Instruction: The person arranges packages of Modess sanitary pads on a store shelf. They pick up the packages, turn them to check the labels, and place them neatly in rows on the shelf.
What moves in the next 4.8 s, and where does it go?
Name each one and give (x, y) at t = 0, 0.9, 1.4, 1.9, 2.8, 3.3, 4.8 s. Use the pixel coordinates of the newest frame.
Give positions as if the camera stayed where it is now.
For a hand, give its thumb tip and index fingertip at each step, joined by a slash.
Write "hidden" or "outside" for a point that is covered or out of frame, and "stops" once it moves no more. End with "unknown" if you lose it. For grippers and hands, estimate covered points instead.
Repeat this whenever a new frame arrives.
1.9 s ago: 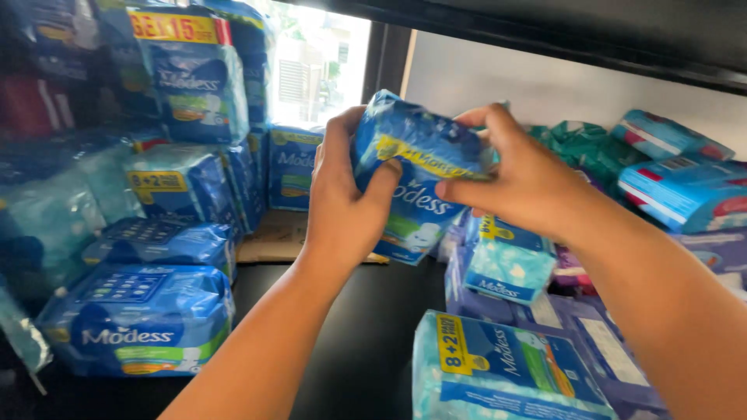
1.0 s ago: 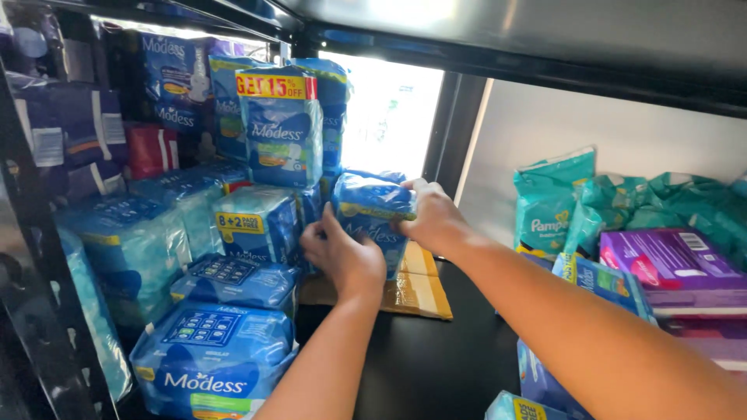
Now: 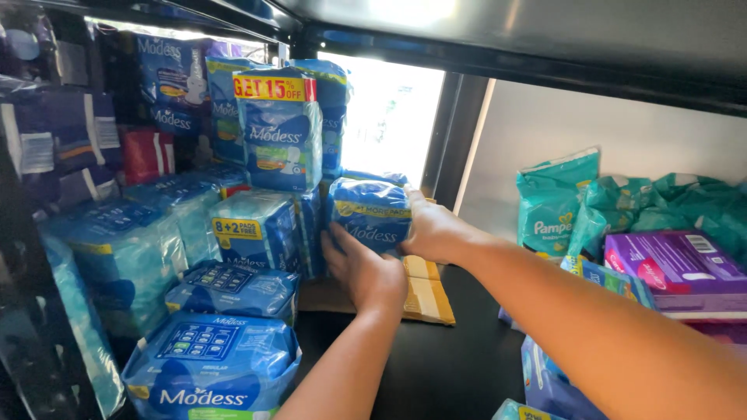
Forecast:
blue Modess 8+2 pads pack: (522, 412) (522, 412) (522, 412) outside outside (615, 416) (606, 356)
left hand: (390, 253)/(331, 226) (594, 350)/(597, 299) outside outside outside outside (677, 403)/(603, 319)
right hand: (399, 248)/(413, 180) (635, 399)/(625, 276) outside outside outside outside outside

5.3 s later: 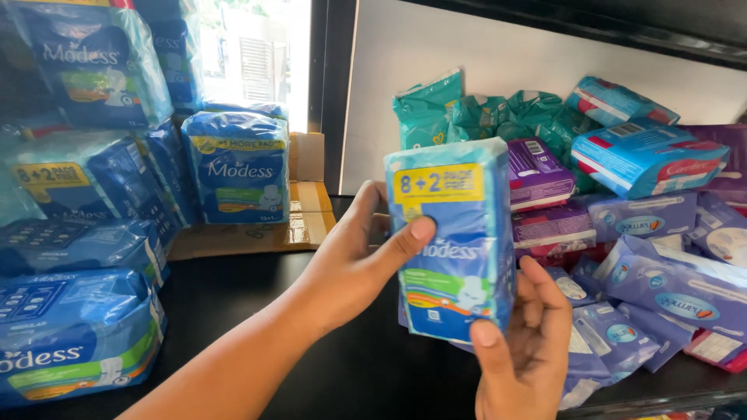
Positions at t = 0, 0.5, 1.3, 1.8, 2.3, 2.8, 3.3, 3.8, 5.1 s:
blue Modess 8+2 pads pack: (453, 243) (433, 252) (477, 241) (481, 249) (466, 249) (470, 255) (490, 281) (473, 298) (435, 251)
left hand: (429, 228)/(416, 199) (346, 172)/(411, 200) (419, 220)/(438, 191) (435, 249)/(448, 192) (434, 236)/(422, 194) (410, 281)/(445, 165) (427, 320)/(464, 183) (432, 329)/(469, 228) (407, 198)/(374, 196)
right hand: (478, 320)/(526, 265) (411, 341)/(507, 278) (482, 339)/(497, 265) (513, 293)/(476, 240) (470, 328)/(490, 273) (461, 328)/(487, 269) (464, 327)/(521, 263) (451, 328)/(505, 261) (489, 365)/(511, 270)

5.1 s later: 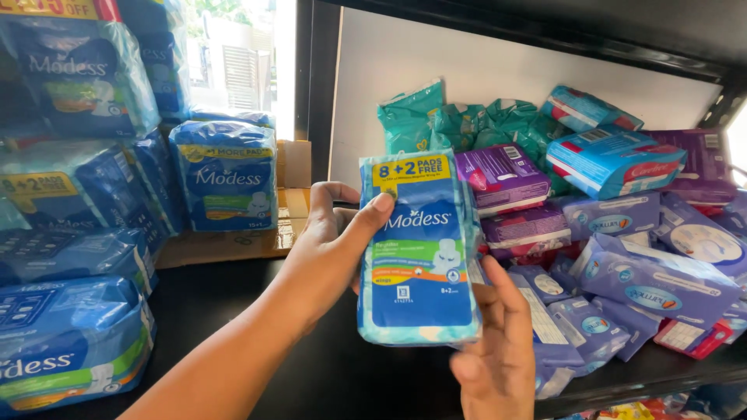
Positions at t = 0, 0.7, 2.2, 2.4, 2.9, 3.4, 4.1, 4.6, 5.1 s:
blue Modess 8+2 pads pack: (417, 249) (453, 239) (453, 267) (446, 263) (441, 274) (438, 229) (283, 150) (222, 181) (212, 184)
left hand: (389, 199)/(359, 199) (411, 232)/(381, 207) (420, 249)/(403, 232) (388, 204)/(391, 234) (367, 192)/(403, 244) (409, 229)/(381, 237) (250, 181)/(239, 132) (197, 226)/(155, 172) (206, 236)/(163, 192)
right hand: (468, 352)/(488, 265) (485, 310)/(490, 251) (531, 364)/(468, 333) (535, 290)/(462, 258) (537, 292)/(465, 261) (533, 280)/(478, 248) (300, 203)/(316, 178) (242, 208)/(258, 185) (228, 238)/(241, 209)

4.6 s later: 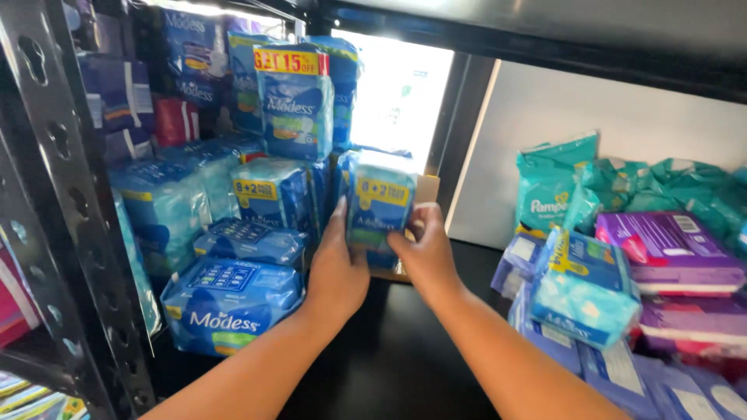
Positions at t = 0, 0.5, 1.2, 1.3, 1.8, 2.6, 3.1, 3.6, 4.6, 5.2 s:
blue Modess 8+2 pads pack: (379, 208) (368, 211) (384, 225) (385, 225) (391, 217) (373, 230) (371, 236) (426, 144) (417, 125) (416, 124)
left hand: (355, 242)/(336, 193) (353, 251)/(330, 209) (354, 241)/(351, 216) (356, 248)/(358, 219) (376, 230)/(360, 226) (399, 261)/(337, 219) (344, 221)/(348, 167) (388, 151)/(379, 93) (375, 106)/(377, 93) (372, 117)/(374, 105)
right hand: (389, 233)/(406, 215) (372, 257)/(387, 234) (429, 229)/(407, 222) (424, 237)/(408, 222) (416, 245)/(421, 217) (397, 265)/(412, 210) (406, 259)/(430, 202) (456, 165)/(487, 113) (433, 132)/(454, 111) (427, 133)/(453, 112)

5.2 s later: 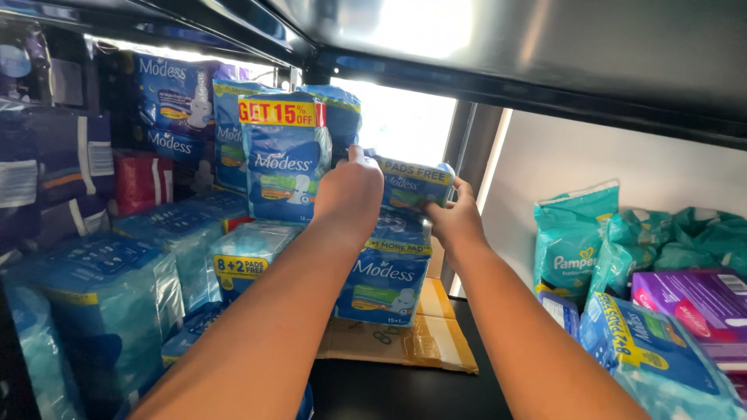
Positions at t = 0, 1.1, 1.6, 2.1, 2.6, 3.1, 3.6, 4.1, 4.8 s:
blue Modess 8+2 pads pack: (406, 184) (415, 191) (384, 187) stops
blue Modess 8+2 pads pack: (654, 356) (654, 356) (654, 356) (654, 356) (658, 391) (700, 399) (700, 372) (684, 371) (698, 382)
left hand: (357, 189)/(359, 174) (380, 187)/(380, 173) (486, 269)/(487, 252) outside/(728, 411) outside/(688, 351) outside outside outside/(664, 324) outside/(719, 358)
right hand: (422, 204)/(450, 177) (434, 209)/(475, 192) (553, 304)/(565, 247) outside outside outside outside outside outside

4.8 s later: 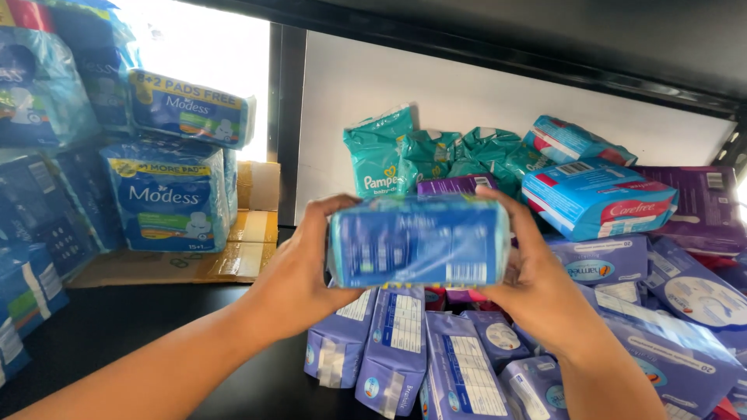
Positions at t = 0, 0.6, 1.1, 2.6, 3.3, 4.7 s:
blue Modess 8+2 pads pack: (418, 243) (422, 232) (427, 252) (414, 248) (271, 194) (76, 217)
left hand: (374, 287)/(349, 198) (364, 273)/(356, 214) (380, 298)/(365, 226) (358, 297)/(358, 196) (213, 254)/(178, 154) (77, 254)/outside
right hand: (467, 282)/(482, 198) (499, 254)/(484, 204) (474, 272)/(493, 196) (458, 303)/(455, 209) (263, 230)/(282, 204) (110, 264)/(130, 230)

